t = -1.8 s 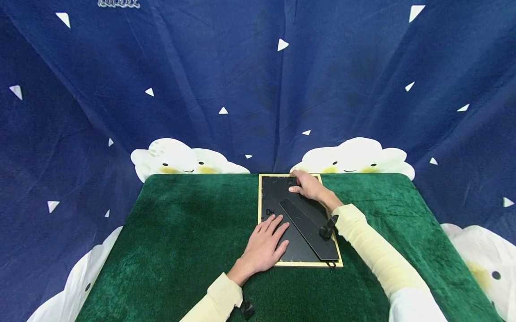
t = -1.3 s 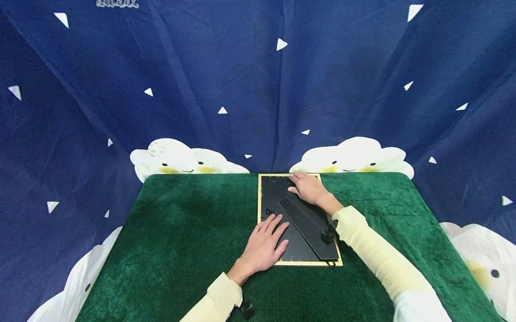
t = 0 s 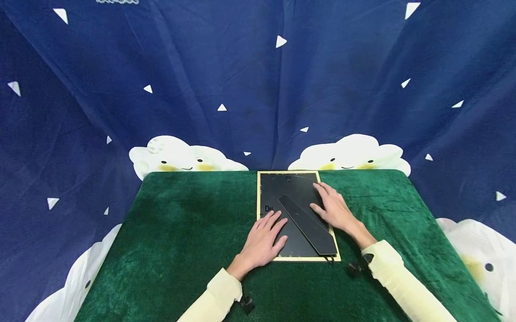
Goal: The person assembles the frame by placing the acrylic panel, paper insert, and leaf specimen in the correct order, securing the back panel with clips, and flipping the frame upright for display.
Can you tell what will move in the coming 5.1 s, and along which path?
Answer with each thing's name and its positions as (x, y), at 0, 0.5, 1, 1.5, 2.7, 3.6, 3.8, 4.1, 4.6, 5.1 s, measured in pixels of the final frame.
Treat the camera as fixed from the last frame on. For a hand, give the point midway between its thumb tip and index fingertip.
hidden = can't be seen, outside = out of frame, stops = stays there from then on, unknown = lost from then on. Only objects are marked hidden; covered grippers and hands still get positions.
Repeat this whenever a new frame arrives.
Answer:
wooden picture frame with leaf specimens: (296, 213) (296, 213) (294, 215) (295, 214) (291, 196) (276, 178) (272, 179) (272, 180) (272, 181) (275, 185)
left hand: (288, 227) (259, 220) (264, 224) (265, 223) (257, 212) (242, 199) (240, 200) (241, 201) (242, 203) (242, 208)
right hand: (314, 193) (330, 211) (328, 216) (325, 217) (329, 211) (313, 197) (309, 197) (310, 200) (305, 228) (307, 238)

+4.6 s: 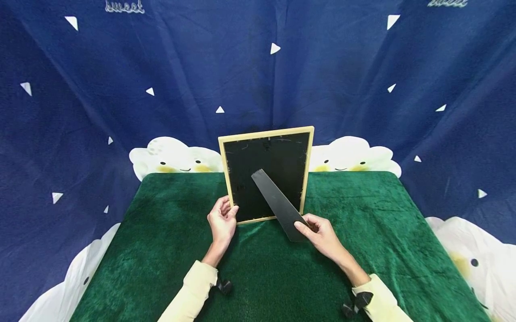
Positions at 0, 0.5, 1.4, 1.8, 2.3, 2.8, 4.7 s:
wooden picture frame with leaf specimens: (268, 180) (270, 184) (277, 204) (278, 207) (278, 207) (282, 207) (287, 212)
left hand: (238, 202) (238, 206) (240, 216) (242, 215) (241, 215) (242, 221) (268, 242)
right hand: (298, 225) (301, 235) (304, 257) (303, 251) (313, 218) (314, 208) (304, 204)

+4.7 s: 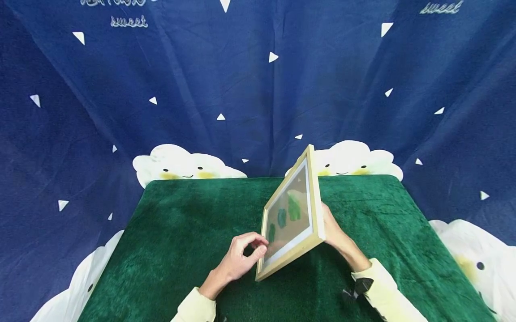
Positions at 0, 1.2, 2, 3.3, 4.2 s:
wooden picture frame with leaf specimens: (289, 216) (288, 217) (290, 209) (276, 211) hidden
left hand: (270, 246) (273, 191) (256, 206) (237, 202) unknown
right hand: (305, 208) (301, 235) (337, 190) (307, 199) unknown

